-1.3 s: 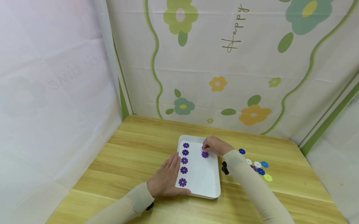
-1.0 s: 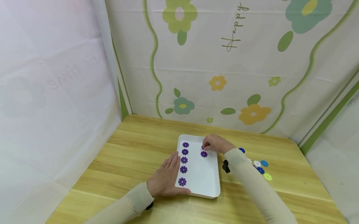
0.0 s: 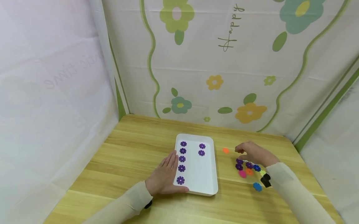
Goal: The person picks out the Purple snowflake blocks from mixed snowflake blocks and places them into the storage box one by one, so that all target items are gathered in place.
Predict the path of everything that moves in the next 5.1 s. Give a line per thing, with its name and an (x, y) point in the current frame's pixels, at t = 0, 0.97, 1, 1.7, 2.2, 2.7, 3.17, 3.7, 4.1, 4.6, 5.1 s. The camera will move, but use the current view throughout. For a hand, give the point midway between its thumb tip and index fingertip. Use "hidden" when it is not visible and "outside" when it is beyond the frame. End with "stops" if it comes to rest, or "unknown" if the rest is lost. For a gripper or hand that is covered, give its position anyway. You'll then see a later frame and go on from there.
purple snowflake block: (240, 161) (239, 160) (239, 160) (231, 153) (212, 151) (203, 159) stops
right hand: (237, 158) (239, 163) (239, 163) (232, 152) (213, 151) (203, 157) (201, 158) (214, 153) (232, 157) (239, 166) (238, 169)

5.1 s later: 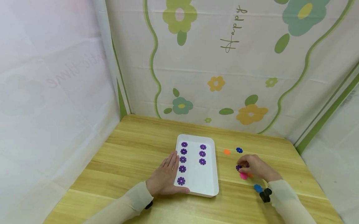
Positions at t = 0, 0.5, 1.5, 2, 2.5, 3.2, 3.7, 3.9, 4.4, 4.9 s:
purple snowflake block: (239, 167) (239, 168) (213, 161) (205, 169) stops
right hand: (239, 171) (238, 168) (215, 160) (205, 168) (202, 168) (229, 159) (248, 166) (250, 168) stops

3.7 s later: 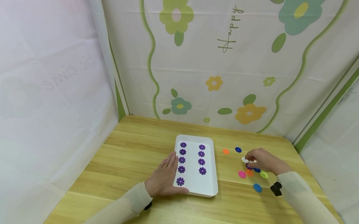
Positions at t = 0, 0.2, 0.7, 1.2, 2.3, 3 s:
purple snowflake block: (249, 166) (249, 166) (249, 166) (250, 167) (215, 169) (205, 180)
right hand: (247, 165) (249, 167) (249, 169) (251, 168) (217, 168) (204, 179)

